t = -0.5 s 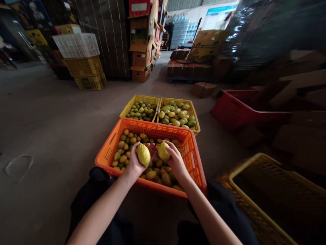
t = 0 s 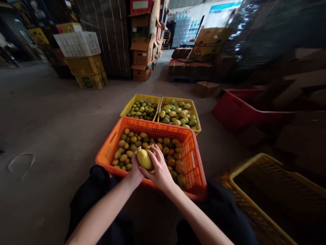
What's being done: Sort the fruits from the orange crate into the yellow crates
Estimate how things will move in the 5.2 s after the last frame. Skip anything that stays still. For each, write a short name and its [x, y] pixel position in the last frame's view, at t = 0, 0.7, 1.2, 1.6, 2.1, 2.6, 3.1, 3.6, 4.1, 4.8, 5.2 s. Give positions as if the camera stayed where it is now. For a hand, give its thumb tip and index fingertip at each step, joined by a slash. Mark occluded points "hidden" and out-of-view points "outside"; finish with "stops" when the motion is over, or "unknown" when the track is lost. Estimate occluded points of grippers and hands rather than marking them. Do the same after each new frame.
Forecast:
large oblong yellow lemon: [144, 159] [165, 146] [168, 145] [166, 147] [166, 147] [167, 149] [165, 154] [168, 157] [169, 156] [171, 156] [170, 159]
small yellow lemon: [156, 145] [146, 137] [152, 144] [152, 144] [151, 145] [153, 146] [151, 153] [146, 149] [143, 148] [141, 151] [142, 152]
left hand: [141, 145]/[150, 149] [149, 139]/[146, 133] [158, 153]/[153, 139] [158, 153]/[153, 139] [157, 153]/[153, 139] [158, 152]/[153, 141] [149, 143]/[156, 149] [146, 140]/[152, 145] [142, 140]/[147, 143] [140, 145]/[145, 143] [140, 146]/[145, 143]
right hand: [141, 167]/[145, 150] [162, 152]/[169, 139] [166, 151]/[170, 139] [166, 152]/[168, 141] [162, 153]/[169, 140] [162, 155]/[172, 144] [166, 146]/[164, 148] [166, 145]/[167, 147] [169, 148]/[165, 149] stops

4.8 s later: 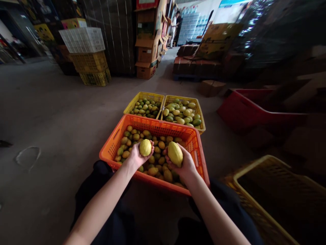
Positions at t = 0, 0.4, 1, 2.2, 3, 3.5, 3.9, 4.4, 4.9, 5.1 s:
large oblong yellow lemon: [175, 154] [175, 156] [173, 155] [169, 153] [173, 144] [173, 142] [178, 142] [173, 146] [174, 148] [175, 149]
small yellow lemon: [145, 148] [146, 149] [145, 147] [147, 147] [152, 140] [155, 138] [155, 138] [154, 143] [152, 142] [151, 142]
left hand: [144, 142]/[149, 140] [144, 143]/[150, 140] [143, 138]/[145, 139] [141, 142]/[148, 142] [156, 145]/[150, 135] [157, 140]/[153, 133] [150, 135]/[156, 132] [150, 136]/[160, 138] [149, 135]/[157, 137] [150, 135]/[155, 138]
right hand: [175, 144]/[170, 146] [173, 144]/[169, 147] [174, 148]/[171, 147] [170, 147]/[166, 149] [165, 150]/[175, 140] [168, 148]/[175, 138] [182, 139]/[177, 138] [177, 141]/[172, 141] [178, 139]/[172, 142] [175, 140]/[172, 144]

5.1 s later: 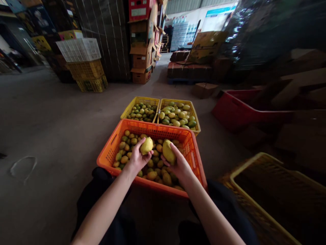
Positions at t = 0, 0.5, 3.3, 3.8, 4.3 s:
left hand: [145, 139]/[150, 142] [144, 138]/[152, 138] [138, 164]/[137, 161] [135, 166]/[134, 162] [135, 165]/[133, 161]

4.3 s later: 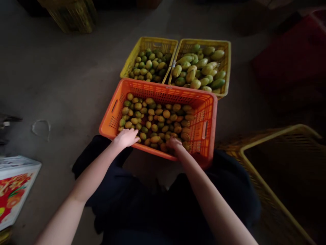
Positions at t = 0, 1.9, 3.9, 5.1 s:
greenish-yellow lemon: hidden [222, 103] [179, 111] [190, 109]
smooth bright yellow lemon: hidden [164, 137] [157, 106] [161, 105]
left hand: [138, 138]/[137, 132] [169, 140]/[166, 138] [151, 102]/[161, 92] [152, 91]/[160, 96]
right hand: [166, 144]/[168, 139] [226, 98]/[218, 99] [184, 100]/[176, 99] [204, 94]/[193, 100]

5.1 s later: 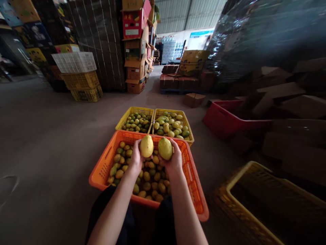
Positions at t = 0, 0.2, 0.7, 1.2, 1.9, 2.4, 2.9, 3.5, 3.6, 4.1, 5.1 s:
greenish-yellow lemon: [165, 148] [162, 149] [159, 149] [159, 149] [157, 151] [157, 152] [156, 152] [153, 150] [153, 149] [155, 149] [157, 140]
smooth bright yellow lemon: [147, 146] [145, 146] [143, 148] [140, 146] [137, 146] [136, 147] [134, 147] [137, 145] [137, 146] [136, 145] [137, 137]
left hand: [141, 137]/[146, 140] [139, 137]/[144, 138] [138, 140]/[143, 139] [135, 140]/[141, 139] [132, 140]/[136, 140] [132, 140]/[134, 141] [130, 140]/[134, 138] [132, 141]/[139, 140] [133, 142]/[139, 141] [132, 141]/[138, 141] [142, 141]/[136, 133]
right hand: [170, 139]/[165, 143] [165, 139]/[161, 142] [163, 140]/[159, 142] [163, 140]/[159, 142] [161, 145]/[157, 145] [161, 146]/[157, 146] [161, 144]/[157, 146] [155, 145]/[150, 145] [155, 145]/[149, 145] [159, 144]/[153, 144] [150, 145]/[161, 136]

